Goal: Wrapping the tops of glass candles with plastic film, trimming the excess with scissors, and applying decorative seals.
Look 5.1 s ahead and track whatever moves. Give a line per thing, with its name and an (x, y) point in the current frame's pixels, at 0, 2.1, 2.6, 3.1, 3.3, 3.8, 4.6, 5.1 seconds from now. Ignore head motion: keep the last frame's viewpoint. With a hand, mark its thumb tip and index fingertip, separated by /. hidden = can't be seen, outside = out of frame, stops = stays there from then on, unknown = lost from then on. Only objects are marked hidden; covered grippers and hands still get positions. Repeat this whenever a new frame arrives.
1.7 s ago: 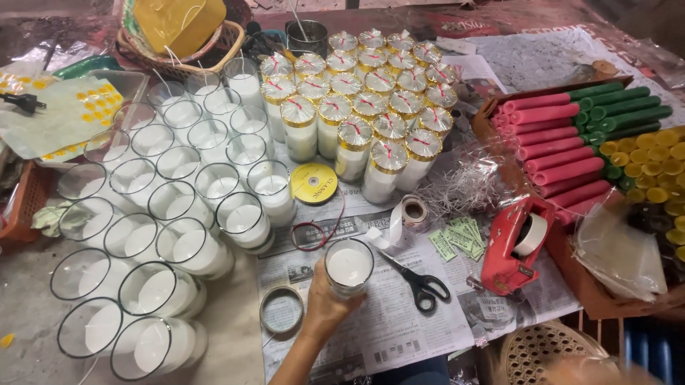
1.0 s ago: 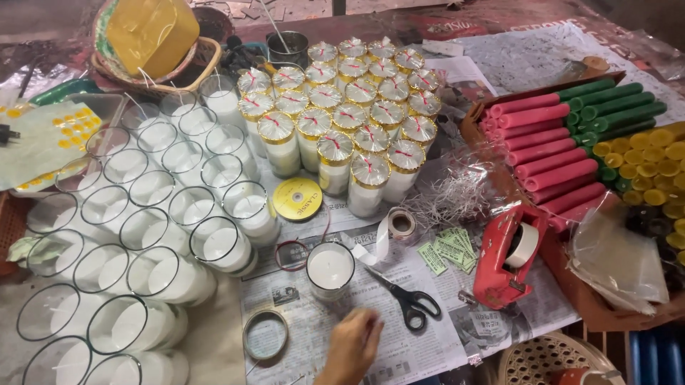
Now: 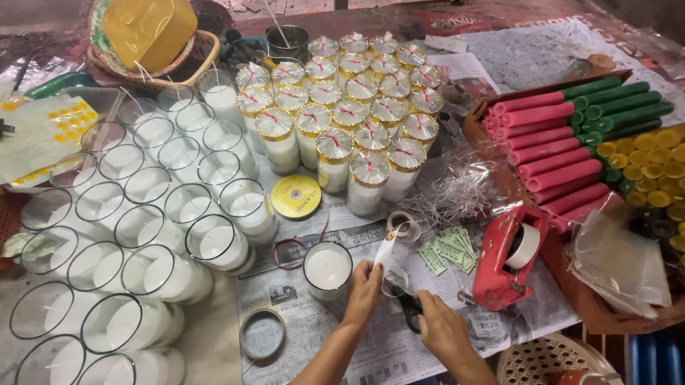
small round gold seal sticker: hidden hidden (398, 257) (400, 256) (400, 253) hidden hidden (379, 291)
right hand: (420, 318)/(417, 300) (378, 224)/(373, 220) (400, 261)/(393, 251) (409, 261)/(404, 249) (406, 259)/(404, 253) (409, 258)/(406, 254) (422, 260)/(417, 254) (395, 292)/(390, 284)

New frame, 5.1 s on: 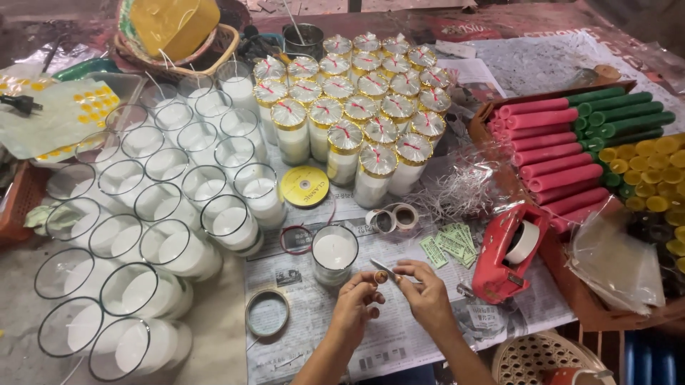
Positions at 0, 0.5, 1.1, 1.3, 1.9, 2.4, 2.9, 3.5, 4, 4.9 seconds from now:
white candle in clear glass: (334, 255) (334, 255) (345, 283) (343, 294) (335, 297) (345, 280) (351, 272) (349, 255) stops
gold tape roll: (268, 313) (268, 313) (268, 313) (268, 313) (268, 313) (268, 313) (267, 309) (320, 325) (333, 326) (325, 302)
small round gold seal sticker: (381, 277) (387, 282) (363, 273) (350, 276) (341, 282) hidden hidden hidden hidden hidden
left hand: (374, 290)/(380, 278) (328, 294)/(327, 287) (323, 257)/(350, 260) (324, 262)/(347, 268) (319, 266)/(339, 266) (335, 290)/(343, 252) (283, 329)/(274, 325) (304, 336)/(316, 329) (324, 334)/(336, 329) (346, 324)/(340, 325)
right hand: (397, 278)/(392, 272) (397, 285)/(393, 283) (371, 273)/(366, 276) (358, 275)/(357, 279) (341, 282)/(345, 286) (334, 299)/(356, 245) (337, 293)/(368, 248) (371, 305)/(359, 300) (356, 319)/(353, 317) (359, 303)/(356, 297)

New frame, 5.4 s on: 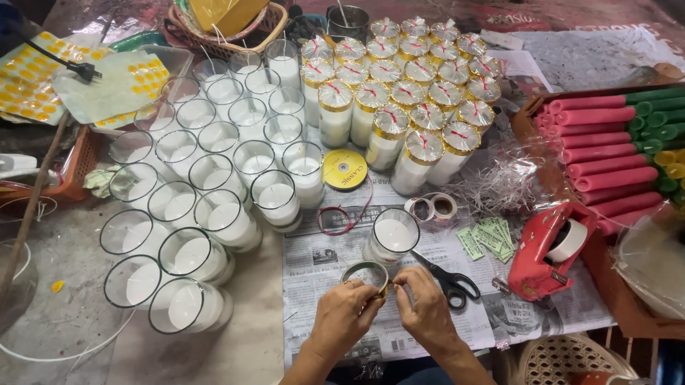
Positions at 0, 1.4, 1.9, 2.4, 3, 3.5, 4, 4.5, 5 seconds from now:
gold tape roll: (365, 281) (359, 271) (332, 242) (334, 239) (337, 239) stops
left hand: (383, 298)/(377, 301) (389, 289)/(362, 295) (356, 259)/(336, 270) (358, 256)/(339, 269) stops
right hand: (399, 288)/(396, 285) (411, 271)/(408, 269) (418, 259)/(418, 260) (420, 260)/(419, 260) (422, 260)/(422, 261) (421, 257)/(421, 259) (418, 249)/(418, 248) (420, 243)/(423, 244) (386, 269)/(423, 227)

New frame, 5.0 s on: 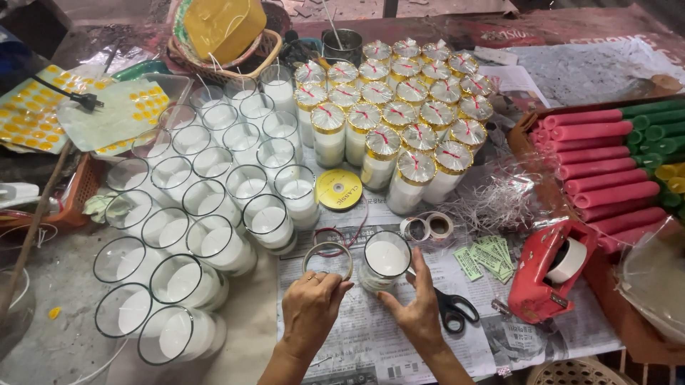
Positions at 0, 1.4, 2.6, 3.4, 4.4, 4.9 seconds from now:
white candle in clear glass: (384, 261) (387, 264) (388, 276) (377, 266) (382, 269) (384, 267)
gold tape roll: (327, 263) (339, 257) (341, 258) (332, 276) (335, 261) (337, 270)
left hand: (351, 281)/(336, 293) (367, 272)/(353, 284) (367, 280)/(350, 288) (363, 282)/(351, 296) (365, 276)/(349, 286) (367, 283)/(354, 294)
right hand: (380, 294)/(417, 250) (363, 275)/(413, 252) (390, 310)/(397, 242) (361, 286)/(401, 245) (384, 296)/(391, 234) (369, 295)/(404, 248)

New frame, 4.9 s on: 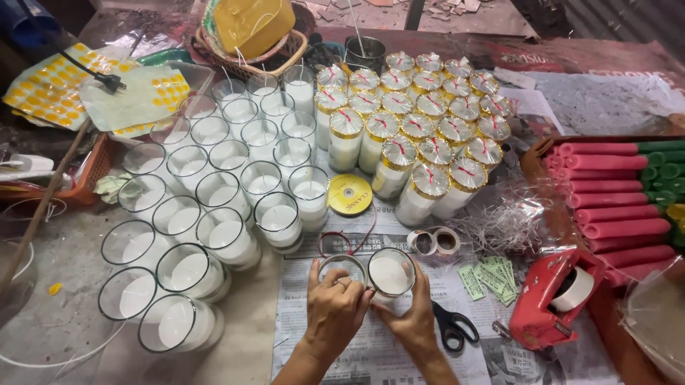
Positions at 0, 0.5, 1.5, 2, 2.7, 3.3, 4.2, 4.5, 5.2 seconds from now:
white candle in clear glass: (390, 277) (392, 284) (390, 283) (385, 279) (386, 288) (394, 283) (396, 291) (389, 293) (383, 281)
gold tape roll: (342, 275) (333, 254) (343, 265) (341, 290) (339, 243) (347, 261) (351, 244) (358, 247) (335, 268)
left hand: (372, 291)/(357, 300) (345, 278)/(332, 280) (367, 285)/(353, 292) (372, 298)/(361, 308) (355, 268)/(344, 267) (375, 288)/(359, 288) (361, 271)/(348, 270) (367, 274)/(354, 273) (361, 288)/(350, 292)
right hand: (371, 304)/(411, 260) (373, 304)/(411, 262) (377, 315)/(415, 258) (369, 306)/(410, 252) (372, 307)/(400, 263) (401, 313)/(398, 253) (382, 313)/(413, 265) (379, 321)/(397, 264) (383, 307)/(396, 258)

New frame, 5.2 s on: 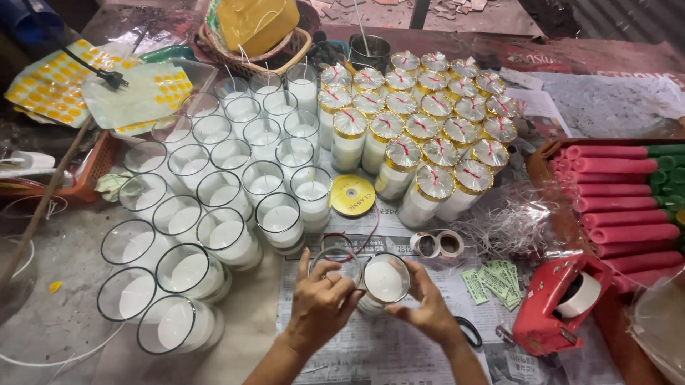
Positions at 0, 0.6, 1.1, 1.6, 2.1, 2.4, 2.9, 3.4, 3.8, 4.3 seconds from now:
gold tape roll: (336, 271) (340, 265) (352, 239) (349, 248) (342, 254) (344, 286) (327, 246) (350, 248) (347, 249) (343, 278)
left hand: (362, 291)/(350, 295) (360, 297)/(338, 294) (361, 268)/(350, 263) (365, 279)/(356, 273) (361, 279)/(355, 279) (375, 300)/(363, 302) (340, 279)/(327, 277) (365, 277)/(350, 271) (364, 277)/(348, 274) (373, 296)/(361, 303)
right hand: (384, 310)/(397, 260) (363, 297)/(409, 260) (378, 315)/(402, 266) (390, 311)/(394, 254) (363, 292)/(411, 261) (375, 310)/(413, 253) (370, 303)/(413, 264) (382, 317)/(385, 262) (367, 307)/(412, 264) (369, 302)/(415, 258)

